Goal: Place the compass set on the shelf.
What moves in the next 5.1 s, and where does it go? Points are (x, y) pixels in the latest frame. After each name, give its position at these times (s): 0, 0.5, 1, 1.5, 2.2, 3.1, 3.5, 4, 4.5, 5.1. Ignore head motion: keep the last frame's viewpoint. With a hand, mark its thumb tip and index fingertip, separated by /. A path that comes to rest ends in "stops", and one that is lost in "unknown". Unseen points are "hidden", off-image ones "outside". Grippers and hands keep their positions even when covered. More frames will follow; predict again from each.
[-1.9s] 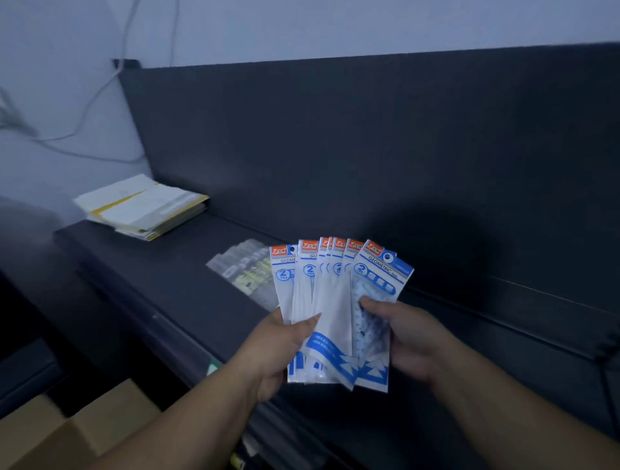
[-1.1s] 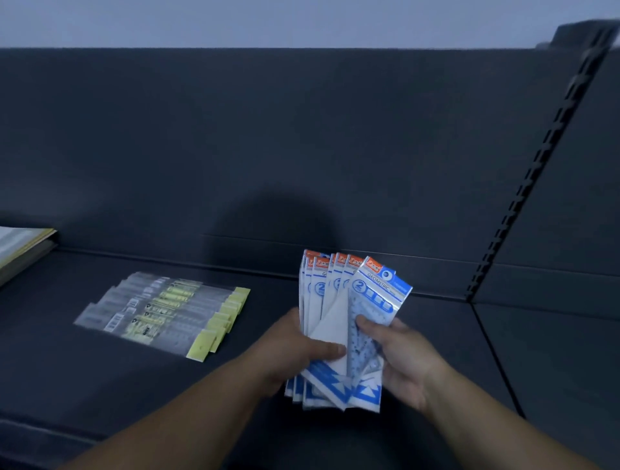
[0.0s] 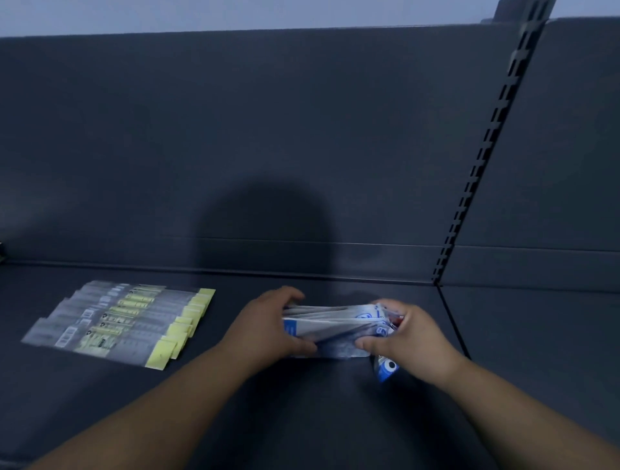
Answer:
stack of blue-white geometry set packets: (339, 329) (335, 331) (341, 313) (342, 320) (341, 334) (342, 331) (339, 327) (342, 331) (337, 338) (378, 381)
left hand: (317, 350)/(309, 295) (323, 350)/(291, 283) (313, 332)/(296, 283) (339, 355)/(328, 282) (332, 364)/(330, 312) (340, 336)/(323, 286) (334, 381)/(320, 300) (330, 390)/(333, 317) (330, 392)/(325, 324) outside
right hand: (358, 345)/(359, 325) (357, 349)/(364, 318) (363, 329)/(377, 280) (344, 369)/(350, 288) (337, 391)/(345, 309) (339, 357)/(355, 294) (336, 368)/(349, 300) (337, 392)/(357, 320) (333, 397)/(348, 328) outside/(261, 429)

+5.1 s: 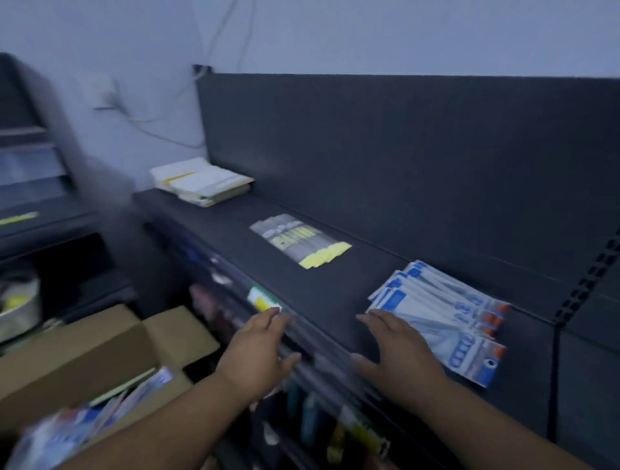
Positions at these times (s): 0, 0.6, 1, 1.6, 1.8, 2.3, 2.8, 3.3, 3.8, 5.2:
second stack of geometry set packets: (53, 438) (53, 438) (53, 438) (53, 438) (53, 438) (64, 416) (88, 417) (103, 421) (106, 382) (500, 379)
left hand: (303, 350)/(293, 306) outside/(4, 460) outside (56, 455)/(31, 443) (58, 450)/(39, 438) (58, 427)/(46, 431) (52, 415)/(39, 419) (54, 451)/(44, 454) (26, 402)/(21, 404) (495, 394)/(519, 365)
right hand: (348, 347)/(355, 307) (158, 444)/(167, 398) (87, 419)/(103, 385) (101, 423)/(101, 401) (97, 425)/(92, 411) (92, 417)/(93, 387) (104, 402)/(113, 399) (115, 409)/(119, 400) (118, 369)/(126, 361) (528, 403)/(530, 382)

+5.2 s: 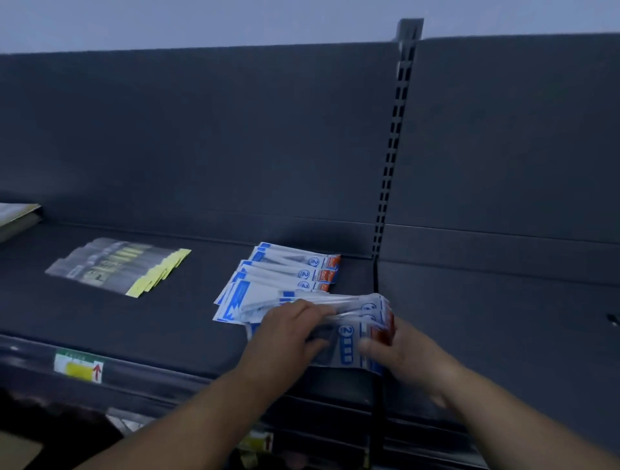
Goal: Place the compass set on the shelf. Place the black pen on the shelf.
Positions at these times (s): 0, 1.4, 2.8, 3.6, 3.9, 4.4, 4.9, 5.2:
second stack of geometry set packets: (329, 331) (270, 345) (278, 337) (284, 348) (284, 341) (264, 321) (264, 321) hidden
left hand: (328, 347)/(339, 313) (232, 358)/(234, 279) (256, 316)/(241, 274) (269, 324)/(265, 276) (262, 323)/(257, 282) (112, 423)/(96, 401) outside outside
right hand: (351, 342)/(350, 322) (276, 354)/(310, 301) (252, 340)/(280, 292) (264, 363)/(290, 283) (258, 362)/(285, 290) (183, 386)/(180, 343) outside outside

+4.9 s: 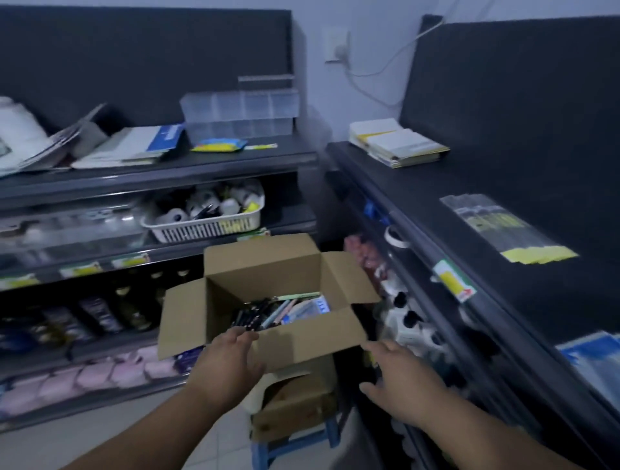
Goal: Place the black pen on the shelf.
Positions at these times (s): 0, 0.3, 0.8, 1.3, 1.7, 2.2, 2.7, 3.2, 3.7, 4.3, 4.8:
single geometry set packet: (306, 310) (306, 310) (306, 310) (306, 310) (300, 317) (307, 301) (310, 301) (307, 292) (309, 298) (308, 301) (299, 283)
bunch of black pens: hidden hidden hidden hidden hidden hidden hidden hidden (271, 331) (266, 323) (259, 304)
light blue pen: (275, 314) (275, 314) (275, 314) (275, 314) (275, 314) (275, 314) (275, 314) (275, 314) (275, 314) (275, 315) (264, 302)
left hand: (269, 357)/(261, 327) (217, 328)/(216, 307) (248, 313)/(244, 293) (258, 320)/(230, 309) (266, 317)/(245, 304) (261, 324)/(239, 325) (256, 314)/(248, 319) (270, 322)/(263, 317) (277, 339)/(264, 312) (269, 332)/(263, 323) (264, 308)/(262, 288)
right hand: (356, 377)/(359, 337) (295, 333)/(298, 307) (276, 310)/(283, 297) (288, 321)/(291, 302) (304, 320)/(300, 310) (301, 296)/(305, 296) (303, 294)/(304, 294) (306, 291)/(307, 288) (307, 297)/(308, 296) (304, 297)/(306, 296) (297, 280)/(299, 279)

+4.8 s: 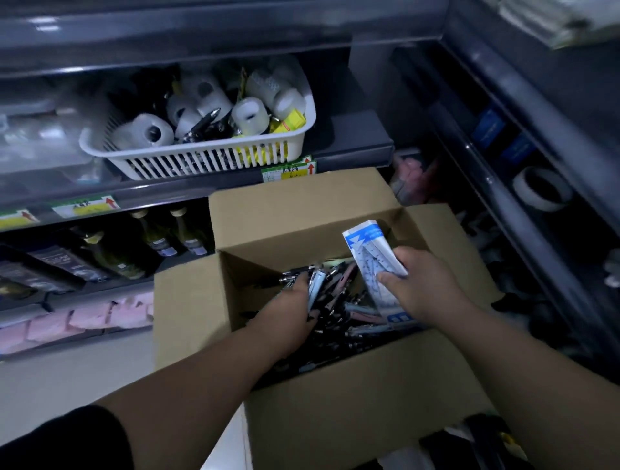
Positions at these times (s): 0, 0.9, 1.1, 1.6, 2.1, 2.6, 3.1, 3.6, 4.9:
single geometry set packet: (380, 273) outside hidden hidden outside outside stops
bunch of black pens: (308, 296) outside outside outside outside outside outside outside hidden
light blue pen: (315, 291) outside outside outside outside outside outside outside hidden
left hand: (318, 305)/(309, 266) outside outside outside outside outside outside outside unknown
right hand: (380, 271)/(382, 269) outside outside unknown

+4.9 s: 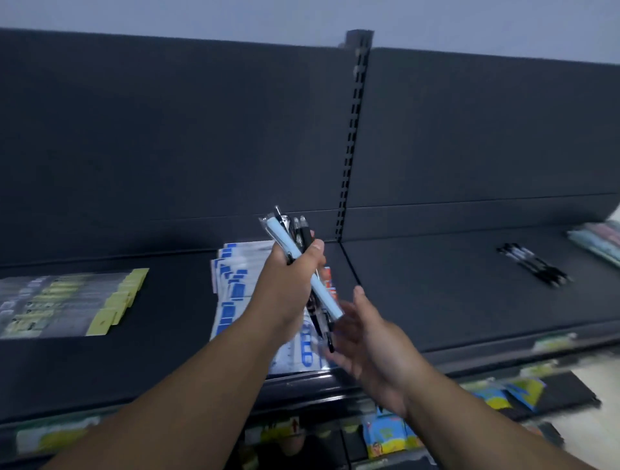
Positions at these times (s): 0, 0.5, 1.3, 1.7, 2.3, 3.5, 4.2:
bunch of black pens: (306, 271) outside outside outside outside outside (554, 267)
light blue pen: (302, 266) outside outside outside outside outside hidden
black pen with silver tip: hidden hidden outside outside outside outside (571, 227)
left hand: (321, 240)/(319, 243) outside outside outside outside outside (559, 251)/(558, 249)
right hand: (349, 289)/(323, 305) outside outside outside outside outside (564, 200)/(564, 207)

